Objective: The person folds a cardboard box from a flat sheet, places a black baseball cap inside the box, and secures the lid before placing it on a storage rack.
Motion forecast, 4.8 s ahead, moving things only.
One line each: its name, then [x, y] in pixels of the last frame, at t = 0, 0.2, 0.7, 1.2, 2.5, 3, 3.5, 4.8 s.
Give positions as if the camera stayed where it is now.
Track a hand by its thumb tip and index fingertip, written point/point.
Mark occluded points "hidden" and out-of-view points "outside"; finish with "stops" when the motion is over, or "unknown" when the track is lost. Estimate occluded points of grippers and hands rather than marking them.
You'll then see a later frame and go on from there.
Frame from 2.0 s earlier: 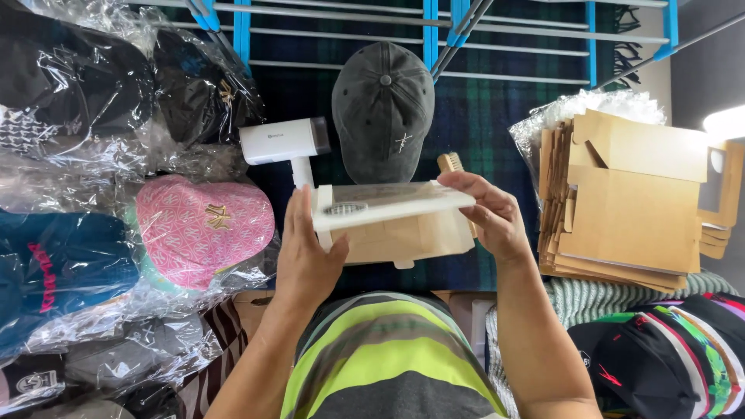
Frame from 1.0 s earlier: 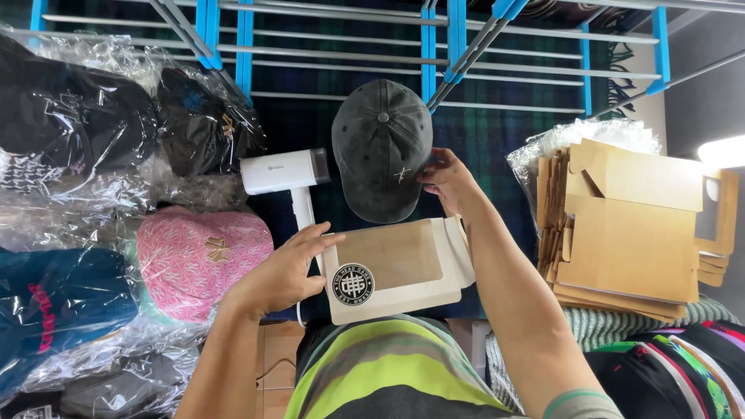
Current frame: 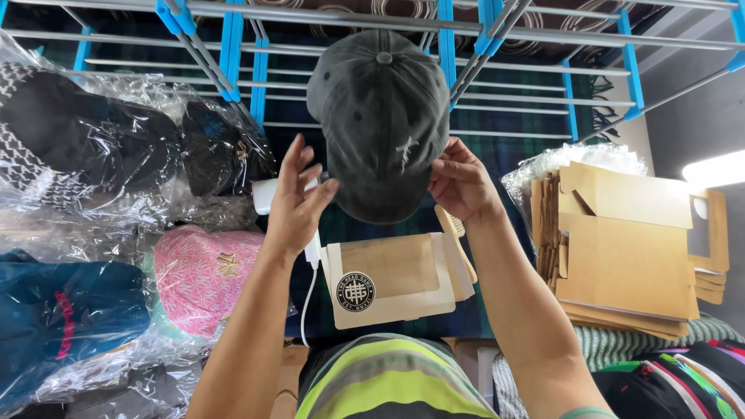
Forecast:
black baseball cap with white embroidery: [380, 122] [393, 150] [408, 252] [393, 274] [376, 271] [397, 263] [383, 237] [495, 308]
left hand: [335, 185]/[298, 141] [365, 199]/[286, 98] [356, 226]/[359, 220] [320, 226]/[334, 232] [317, 253]/[323, 239] [338, 230]/[347, 221] [306, 208]/[330, 211] [349, 251]/[355, 248]
right hand: [435, 164]/[441, 145] [456, 198]/[480, 133] [474, 252]/[479, 186] [474, 230]/[436, 228] [489, 247]/[492, 192] [428, 187]/[422, 191] [467, 206]/[448, 191] [538, 304]/[522, 291]

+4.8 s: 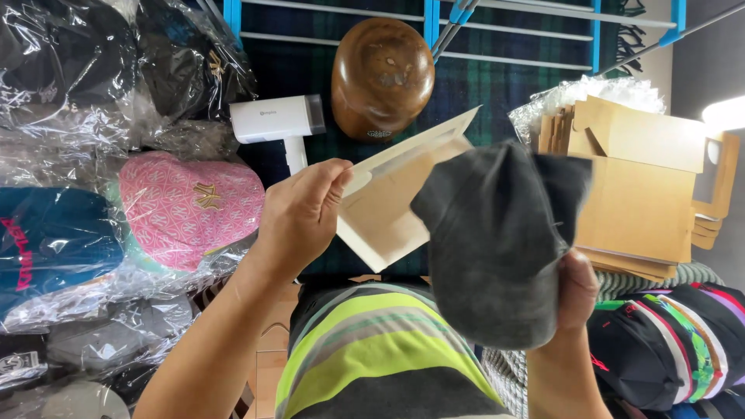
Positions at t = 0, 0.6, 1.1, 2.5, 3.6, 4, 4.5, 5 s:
white window box with round logo: [393, 192] [403, 201] [404, 208] [410, 197] [407, 158] stops
black baseball cap with white embroidery: [501, 242] [423, 272] [399, 241] [381, 206] [405, 165] stops
left hand: [346, 173]/[353, 170] [385, 225]/[398, 224] [390, 229]/[402, 222] [366, 147]/[388, 148] [376, 149]/[340, 139] [342, 140]/[333, 118] [339, 159]/[338, 143] [339, 141]/[336, 126]
right hand: [544, 240]/[527, 227] [460, 238]/[445, 244] [427, 189]/[421, 196] [413, 232]/[413, 229] [455, 168]/[464, 172] [465, 150]/[468, 131] [454, 156]/[457, 132] [451, 143]/[456, 129]

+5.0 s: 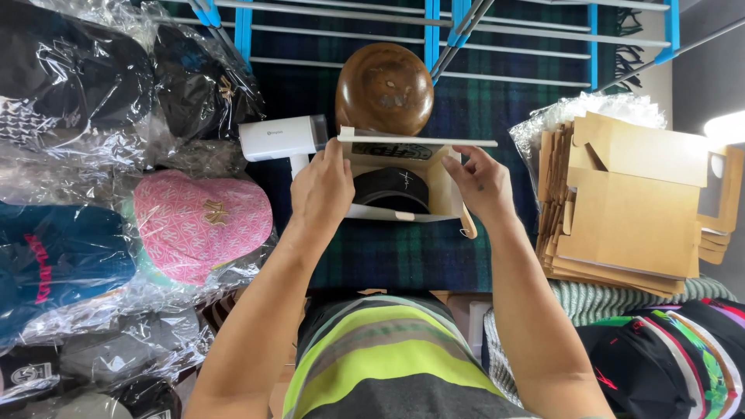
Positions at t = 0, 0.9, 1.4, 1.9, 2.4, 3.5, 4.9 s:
white window box with round logo: [403, 177] [396, 186] [398, 190] [401, 194] [390, 197] stops
left hand: [341, 162]/[337, 147] [332, 184]/[327, 165] [334, 188]/[331, 163] [331, 205]/[337, 168] [336, 213]/[322, 165] [344, 223]/[344, 212] [345, 231]/[349, 217]
right hand: [449, 162]/[454, 148] [374, 182]/[377, 149] [447, 183]/[443, 169] [457, 195]/[453, 178] [460, 212]/[463, 182] [447, 233]/[455, 216] [451, 234]/[450, 230]

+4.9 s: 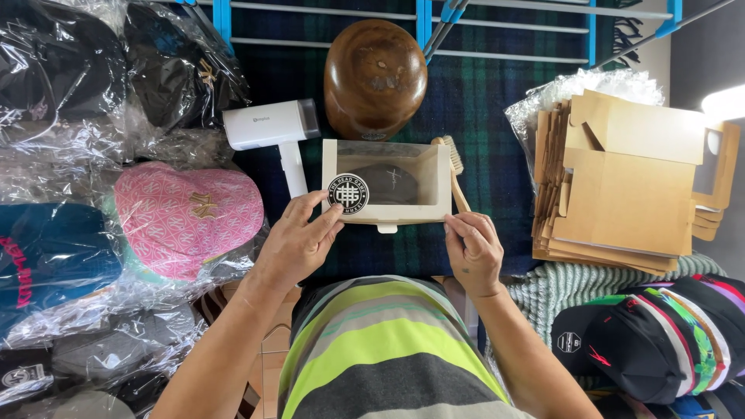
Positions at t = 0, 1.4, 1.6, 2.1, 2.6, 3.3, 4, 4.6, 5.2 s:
left hand: [339, 221]/[342, 206] [368, 220]/[364, 211] [374, 223]/[371, 214] [386, 226]/[383, 222] [382, 224]/[380, 216] [385, 229]/[381, 226] [387, 227]/[378, 226] [385, 223]/[376, 221] [387, 221]/[367, 201]
right hand: [448, 221]/[447, 217] [402, 228]/[402, 224] [400, 229]/[399, 224] [398, 224]/[402, 220] [395, 227]/[398, 219] [395, 229]/[396, 225] [391, 226]/[401, 225] [394, 220]/[402, 219] [398, 219]/[418, 191]

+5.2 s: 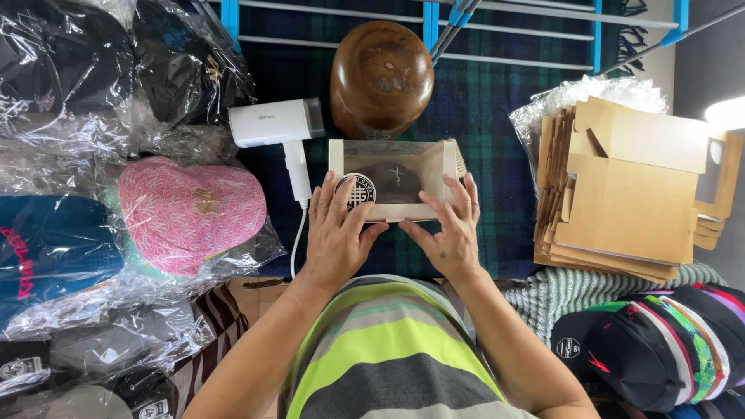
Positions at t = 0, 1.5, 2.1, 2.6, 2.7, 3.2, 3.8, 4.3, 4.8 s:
left hand: [392, 222]/[372, 202] [375, 224]/[376, 227] [385, 216]/[378, 218] [377, 206]/[362, 174] [378, 209]/[358, 177] [374, 218]/[357, 191] [392, 221]/[375, 217] [388, 231]/[362, 204] [363, 221]/[320, 181]
right hand: [402, 220]/[423, 193] [399, 230]/[408, 228] [399, 219]/[408, 219] [401, 207]/[404, 190] [398, 213]/[405, 196] [400, 222]/[413, 213] [397, 221]/[411, 223] [410, 231]/[442, 195] [430, 217]/[471, 170]

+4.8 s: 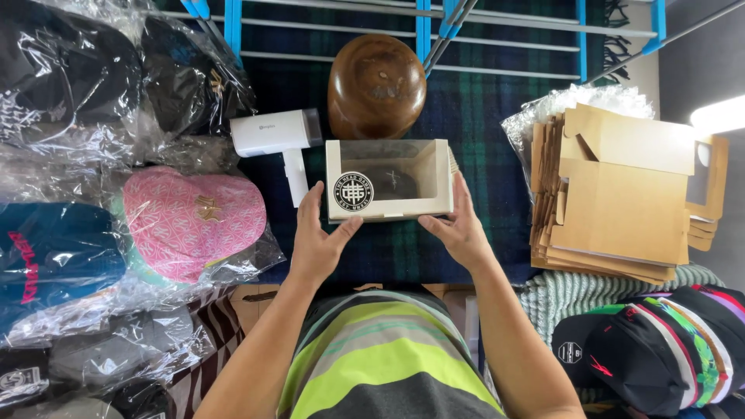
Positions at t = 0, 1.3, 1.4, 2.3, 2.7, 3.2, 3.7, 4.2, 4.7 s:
white window box with round logo: [389, 179] [418, 134] [411, 130] outside outside outside outside outside outside
black baseball cap with white embroidery: [387, 184] [406, 156] [401, 152] outside outside outside outside stops
left hand: [360, 224]/[318, 186] [353, 223]/[326, 188] [335, 220]/[315, 179] [443, 117]/outside unknown
right hand: [426, 220]/[465, 175] [458, 217]/[491, 177] [452, 213]/[488, 172] [606, 137]/outside outside outside outside outside outside

